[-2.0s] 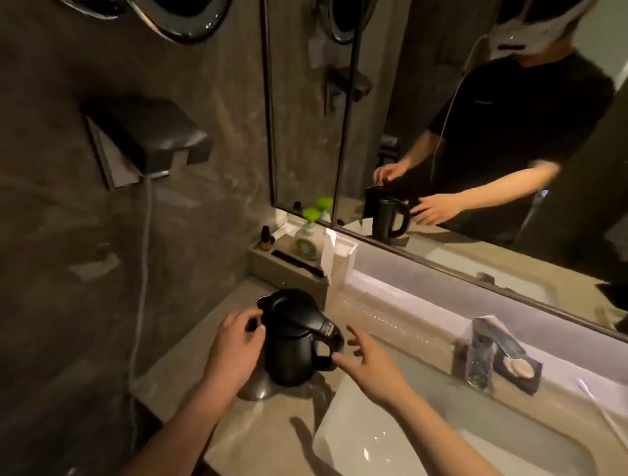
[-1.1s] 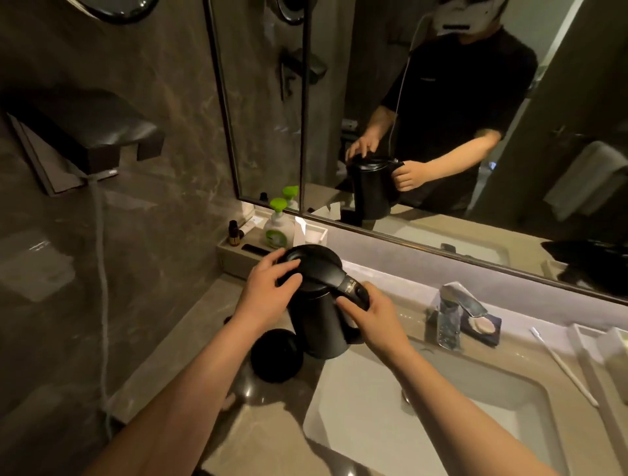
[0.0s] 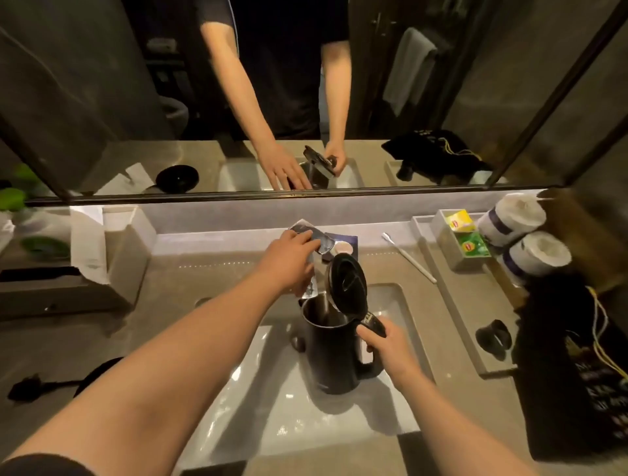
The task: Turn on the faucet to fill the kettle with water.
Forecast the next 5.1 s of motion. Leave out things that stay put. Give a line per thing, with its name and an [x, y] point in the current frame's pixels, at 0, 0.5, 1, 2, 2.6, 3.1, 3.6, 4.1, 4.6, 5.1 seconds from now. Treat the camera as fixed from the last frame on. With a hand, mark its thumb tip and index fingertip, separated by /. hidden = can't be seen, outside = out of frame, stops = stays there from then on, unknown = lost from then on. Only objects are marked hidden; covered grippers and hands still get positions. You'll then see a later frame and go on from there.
black electric kettle: [334, 339] [326, 334] [323, 335] [319, 331] stops
left hand: [313, 262]/[318, 239] [325, 247]/[319, 242] [304, 249]/[313, 235] [300, 262]/[312, 228] stops
right hand: [358, 329]/[360, 333] [351, 322]/[353, 325] [347, 321]/[348, 323] [341, 318]/[344, 319] stops

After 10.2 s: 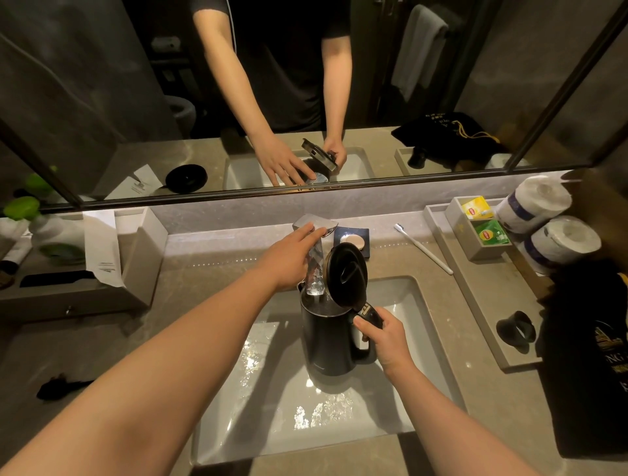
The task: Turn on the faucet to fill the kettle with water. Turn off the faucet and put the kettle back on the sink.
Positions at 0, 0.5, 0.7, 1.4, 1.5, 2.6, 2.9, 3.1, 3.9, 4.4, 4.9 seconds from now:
black electric kettle: [331, 327] [330, 327] [330, 327] [331, 326] [330, 326] [394, 343] [406, 344] [394, 335] [131, 384] [67, 405] [67, 400]
left hand: [304, 256]/[323, 223] [305, 256]/[323, 223] [304, 256]/[323, 223] [299, 259]/[324, 225] [298, 261]/[324, 225] [364, 293]/[371, 276] [375, 294]/[382, 271] [358, 285]/[347, 255] [54, 380]/[59, 359] outside outside
right hand: [353, 319]/[358, 319] [354, 320]/[357, 321] [353, 320]/[356, 321] [353, 321]/[354, 319] [353, 321]/[354, 319] [434, 348]/[431, 341] [455, 342]/[447, 334] [448, 336]/[441, 324] [187, 357]/[191, 346] [121, 371]/[119, 358] [119, 370]/[116, 358]

